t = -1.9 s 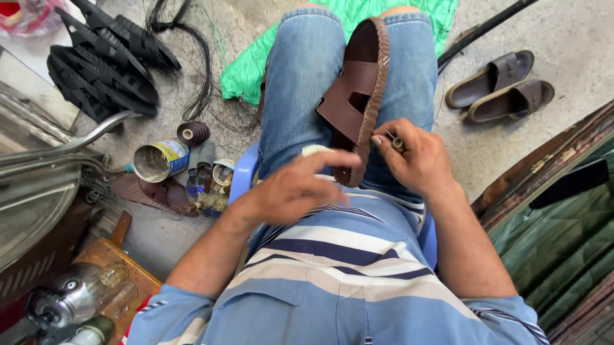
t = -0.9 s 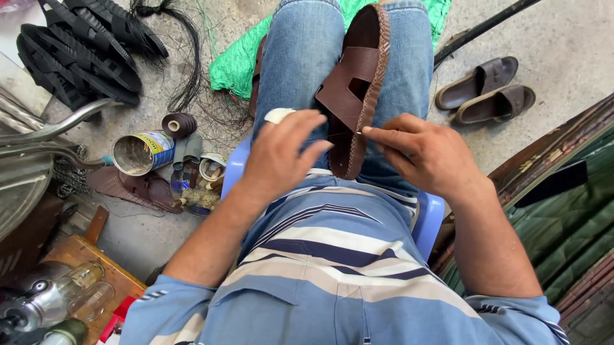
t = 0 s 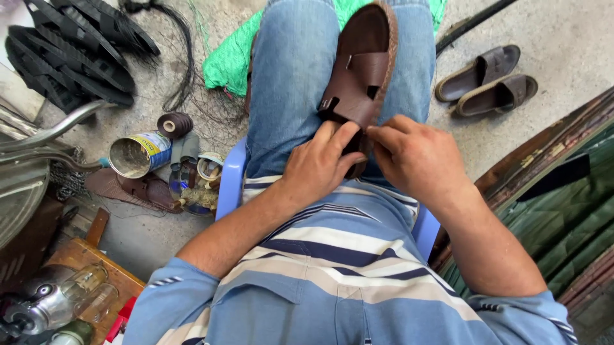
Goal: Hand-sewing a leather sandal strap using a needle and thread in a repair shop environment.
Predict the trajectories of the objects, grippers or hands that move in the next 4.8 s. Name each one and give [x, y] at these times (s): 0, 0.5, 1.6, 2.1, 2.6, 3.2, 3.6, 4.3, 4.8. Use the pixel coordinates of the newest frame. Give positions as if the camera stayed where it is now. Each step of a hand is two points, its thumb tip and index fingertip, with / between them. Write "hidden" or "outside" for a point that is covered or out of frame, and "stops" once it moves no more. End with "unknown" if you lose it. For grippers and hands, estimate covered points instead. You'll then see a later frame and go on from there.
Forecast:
brown leather sandal: [358, 86] [357, 86] [359, 79] [357, 92] [353, 100] [354, 100] [353, 100] [359, 91] [356, 87]
sewing awl: [370, 134] [369, 136] [395, 137] [387, 153] [597, 143] [390, 141] [399, 142] [416, 125] [372, 131]
thin sewing thread: [345, 142] [352, 144] [378, 139] [366, 143] hidden hidden hidden hidden hidden
left hand: [360, 155]/[356, 124] [345, 147]/[350, 141] [378, 148]/[379, 140] [360, 143]/[365, 137] [355, 161]/[355, 156] [332, 189]/[334, 199] [351, 164]/[336, 127] [255, 119]/[253, 118] [355, 147]/[345, 129]
right hand: [377, 146]/[369, 136] [375, 144]/[369, 135] [413, 154]/[394, 133] [371, 148]/[375, 151] outside [373, 140]/[378, 133] [377, 140]/[370, 134] [417, 151]/[404, 124] [388, 142]/[375, 131]

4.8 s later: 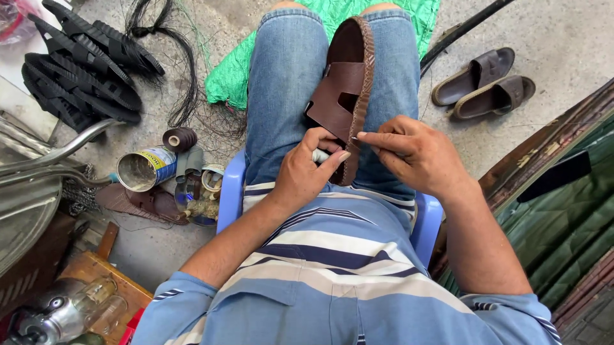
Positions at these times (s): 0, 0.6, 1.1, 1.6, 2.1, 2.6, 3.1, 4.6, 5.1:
sewing awl: [361, 140] [360, 142] [371, 135] [363, 141] [360, 141] [399, 134] [404, 149] [391, 145] [359, 140]
thin sewing thread: hidden hidden hidden [334, 155] [348, 145] [379, 137] [365, 151] [344, 146] [339, 146]
left hand: [346, 156]/[336, 139] [348, 155]/[342, 134] [360, 149]/[357, 128] [309, 175]/[310, 170] [340, 145]/[324, 138] [344, 154]/[349, 125] [350, 153]/[353, 150] [334, 150]/[337, 142] [285, 143]/[284, 128]
right hand: [377, 150]/[364, 139] [381, 150]/[363, 140] [378, 139]/[367, 133] [369, 147]/[362, 136] [364, 147]/[360, 137] [428, 148]/[398, 125] [374, 144]/[375, 146] [367, 141]/[366, 136] [378, 151]/[364, 139]

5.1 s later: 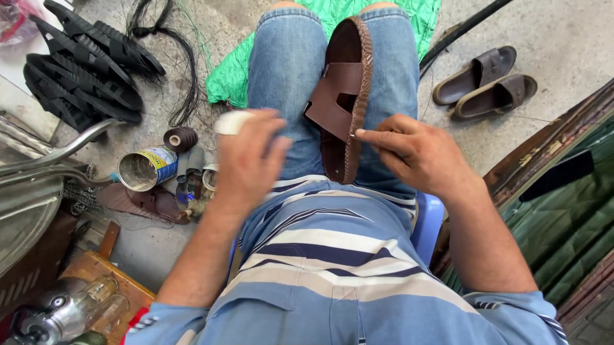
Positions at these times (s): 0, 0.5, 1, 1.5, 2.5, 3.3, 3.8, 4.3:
sewing awl: [359, 136] [354, 134] [359, 136] [356, 138] [409, 142] [395, 135] [388, 132] [398, 136]
thin sewing thread: [339, 142] [334, 142] [328, 142] [345, 142] [371, 151] [349, 158] [361, 136] [351, 139]
left hand: [284, 139]/[283, 124] [344, 161]/[340, 135] [307, 161]/[309, 154] [335, 145]/[326, 139] [359, 156]/[360, 131] [334, 159]/[337, 155] [321, 162]/[329, 160] [337, 142]/[340, 134]
right hand: [378, 147]/[364, 135] [374, 147]/[355, 134] [368, 143]/[359, 136] [362, 142]/[357, 133] [380, 155]/[385, 92] [588, 139]/outside [378, 135]/[379, 125] [371, 129]/[368, 122]

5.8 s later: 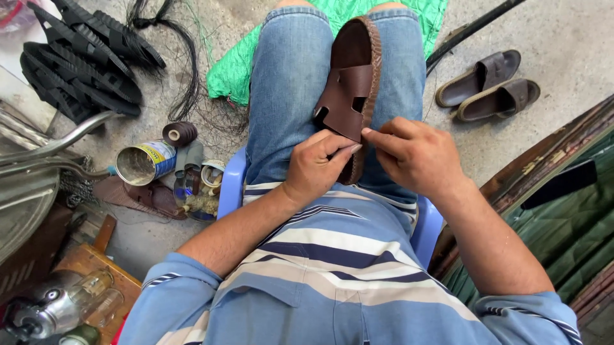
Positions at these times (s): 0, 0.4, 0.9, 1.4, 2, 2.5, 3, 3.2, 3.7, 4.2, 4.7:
sewing awl: [366, 137] [363, 136] [364, 137] [369, 136] [413, 151] [389, 153] [389, 150] [389, 149] [400, 143] [378, 133] [361, 133]
thin sewing thread: hidden [335, 142] [341, 139] [356, 141] [376, 143] [355, 158] [346, 151] [349, 150] [353, 144] hidden hidden
left hand: [354, 146]/[356, 142] [318, 151]/[321, 146] [328, 143]/[323, 135] [326, 147]/[357, 122] [365, 146]/[368, 138] [345, 158]/[349, 153] [328, 150]/[327, 136] [331, 155]/[334, 153] [342, 146]/[342, 138] [249, 131]/[245, 127] [344, 146]/[340, 142]
right hand: [380, 145]/[367, 136] [370, 146]/[365, 135] [368, 144]/[365, 135] [392, 152]/[377, 134] [387, 166]/[381, 121] [368, 161]/[364, 158] [597, 111]/[570, 104] [370, 145]/[371, 136] [375, 138]/[375, 135] [390, 149]/[380, 129] [377, 144]/[364, 131]

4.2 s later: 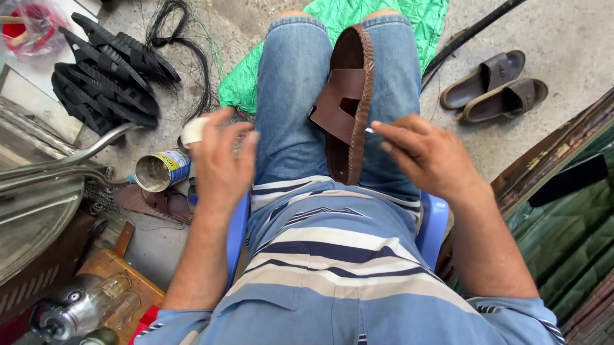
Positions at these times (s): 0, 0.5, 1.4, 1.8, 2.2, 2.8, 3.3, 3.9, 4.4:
brown leather sandal: [346, 103] [343, 100] [346, 90] stops
sewing awl: [373, 131] [358, 133] [360, 122] [360, 121] [364, 120] [391, 108] [382, 109] [373, 122] [378, 126]
thin sewing thread: hidden hidden hidden [329, 134] [344, 126] [373, 110] [366, 122] [359, 135] hidden
left hand: [254, 133]/[250, 130] [344, 145]/[340, 142] [352, 130]/[351, 129] [309, 152]/[312, 146] [331, 134]/[332, 126] [350, 139]/[345, 118] [369, 129]/[373, 119] [351, 136]/[356, 130] [337, 139]/[331, 125]
right hand: [385, 145]/[374, 127] [374, 142]/[361, 130] [366, 132]/[359, 123] [369, 132]/[360, 123] [370, 123]/[363, 117] [419, 120]/[388, 105] [410, 123]/[379, 107] [372, 129]/[378, 127] [601, 49]/[582, 28]

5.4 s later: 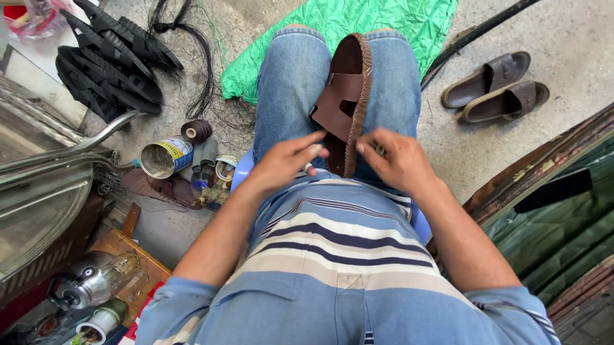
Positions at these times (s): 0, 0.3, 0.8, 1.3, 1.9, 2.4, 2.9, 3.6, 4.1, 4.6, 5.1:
sewing awl: [380, 149] [367, 131] [359, 130] [360, 130] [359, 130] [360, 131] [382, 124] [389, 134] [388, 133] [386, 133] [374, 119]
thin sewing thread: hidden hidden hidden hidden hidden hidden hidden [356, 147] [343, 147] [350, 136] hidden
left hand: [314, 144]/[323, 139] [264, 133]/[267, 125] [346, 144]/[345, 140] [351, 143]/[353, 139] [317, 159]/[322, 152] [339, 142]/[330, 140] [351, 146]/[352, 120] [344, 151]/[348, 146] [332, 147]/[335, 141] [330, 153]/[329, 132] [282, 139]/[292, 145]
right hand: [361, 151]/[359, 142] [381, 145]/[370, 130] [376, 146]/[362, 132] [366, 136]/[364, 130] [364, 135]/[361, 128] [360, 134]/[358, 130] [409, 143]/[384, 120] [378, 136]/[380, 133] [399, 127]/[398, 123] [368, 134]/[370, 129] [377, 139]/[371, 115]

